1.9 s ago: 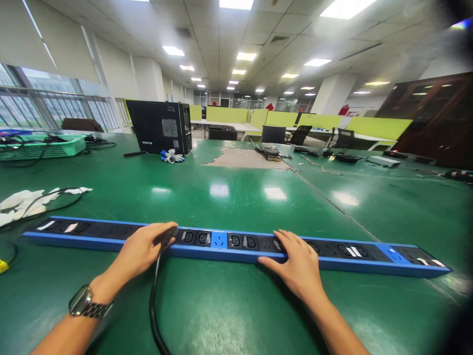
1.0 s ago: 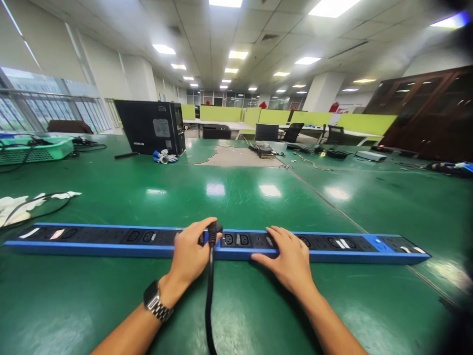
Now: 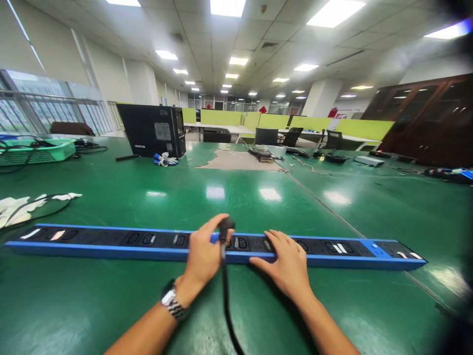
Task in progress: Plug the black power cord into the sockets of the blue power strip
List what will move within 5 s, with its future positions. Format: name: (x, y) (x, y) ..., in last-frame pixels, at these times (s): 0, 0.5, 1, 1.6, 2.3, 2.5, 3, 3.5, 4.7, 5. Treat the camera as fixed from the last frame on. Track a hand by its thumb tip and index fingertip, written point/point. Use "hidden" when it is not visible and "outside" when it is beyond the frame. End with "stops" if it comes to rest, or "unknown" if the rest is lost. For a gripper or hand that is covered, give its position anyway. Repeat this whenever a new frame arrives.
black power cord with plug: (225, 272) (139, 283) (141, 278) (202, 280) (270, 275) (272, 274) (164, 272) (143, 286) (217, 282) (276, 280)
left hand: (230, 228)/(228, 216) (165, 243)/(166, 231) (168, 234)/(167, 221) (211, 243)/(214, 234) (258, 245)/(265, 236) (261, 246)/(267, 237) (173, 216)/(170, 202) (164, 244)/(169, 234) (201, 257)/(202, 232) (203, 259)/(202, 231)
right hand: (253, 255)/(265, 234) (253, 254)/(265, 233) (253, 255)/(264, 233) (253, 255)/(264, 233) (260, 252)/(263, 235) (261, 252)/(263, 235) (252, 255)/(265, 233) (251, 256)/(264, 234) (203, 236)/(203, 237) (247, 232)/(246, 233)

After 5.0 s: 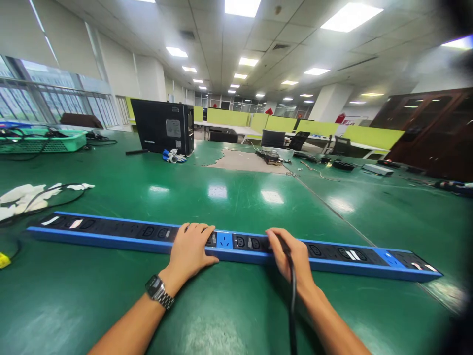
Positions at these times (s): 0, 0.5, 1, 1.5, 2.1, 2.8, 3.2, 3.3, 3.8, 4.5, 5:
black power cord with plug: (293, 281) (289, 287) (292, 289) (294, 282) (161, 281) (214, 279) (249, 279) (271, 282) (285, 283) (162, 283) (162, 284)
right hand: (264, 232)/(261, 233) (269, 234)/(264, 234) (265, 246)/(273, 227) (274, 256)/(272, 237) (267, 257)/(273, 232) (268, 258)/(274, 233) (267, 258)/(273, 233) (269, 256)/(273, 233) (272, 254)/(272, 234) (267, 257)/(273, 234) (267, 256)/(273, 233)

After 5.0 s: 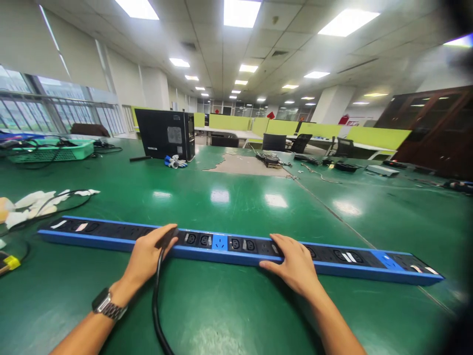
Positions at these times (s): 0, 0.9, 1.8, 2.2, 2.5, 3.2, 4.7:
black power cord with plug: (157, 282) (231, 282) (277, 289) (166, 275) (143, 285) (199, 282) (266, 286)
left hand: (177, 236)/(176, 226) (244, 240)/(242, 228) (270, 245)/(273, 241) (183, 222)/(177, 211) (175, 234)/(175, 224) (213, 238)/(213, 229) (265, 240)/(264, 232)

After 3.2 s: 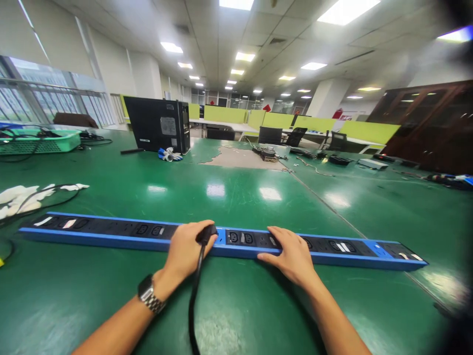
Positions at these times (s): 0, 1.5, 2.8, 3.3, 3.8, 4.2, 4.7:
black power cord with plug: (197, 278) (265, 279) (277, 283) (160, 261) (144, 278) (142, 286) (210, 290)
left hand: (211, 234)/(210, 224) (263, 234)/(262, 226) (264, 243)/(271, 238) (178, 206)/(171, 196) (173, 228)/(174, 217) (169, 226)/(169, 214) (221, 239)/(223, 225)

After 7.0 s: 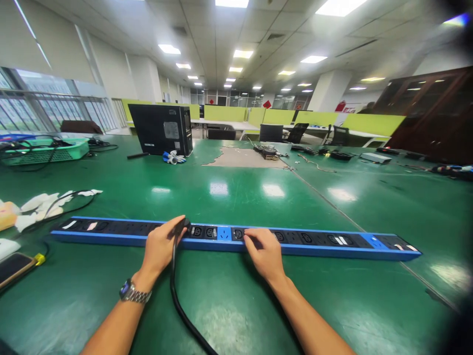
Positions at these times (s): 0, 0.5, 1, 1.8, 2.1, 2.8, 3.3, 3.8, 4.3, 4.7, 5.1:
black power cord with plug: (173, 276) (170, 289) (175, 294) (210, 281) (218, 279) (308, 277) (286, 276) (283, 270) (265, 268) (193, 273) (153, 276)
left hand: (183, 228)/(183, 218) (181, 232)/(185, 222) (184, 233)/(186, 224) (221, 235)/(220, 223) (229, 236)/(229, 227) (229, 243)/(227, 220) (234, 246)/(233, 228) (248, 256)/(251, 235) (254, 225)/(256, 215) (197, 223)/(195, 212) (167, 223)/(164, 213)
right hand: (248, 236)/(244, 236) (243, 238)/(241, 239) (239, 240)/(239, 240) (247, 236)/(246, 237) (246, 237)/(245, 236) (290, 226)/(292, 224) (263, 232)/(267, 226) (261, 244)/(272, 224) (263, 247)/(272, 226) stops

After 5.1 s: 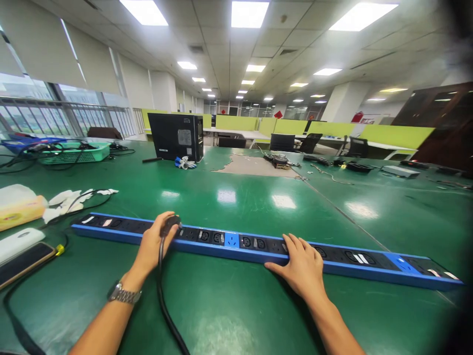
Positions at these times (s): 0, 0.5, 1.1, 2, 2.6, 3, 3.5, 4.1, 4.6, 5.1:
black power cord with plug: (159, 276) (173, 282) (226, 279) (311, 290) (298, 279) (292, 282) (261, 271) (182, 275) (196, 274) (228, 276)
left hand: (176, 224)/(174, 214) (192, 238)/(196, 227) (236, 242)/(238, 231) (247, 257)/(245, 228) (256, 265)/(257, 240) (266, 261)/(272, 237) (254, 226)/(254, 215) (192, 236)/(197, 227) (213, 235)/(211, 225) (233, 240)/(235, 231)
right hand: (269, 259)/(282, 237) (268, 259)/(282, 237) (269, 260)/(283, 236) (285, 243)/(284, 236) (276, 243)/(276, 235) (269, 255)/(280, 232) (269, 259)/(283, 236) stops

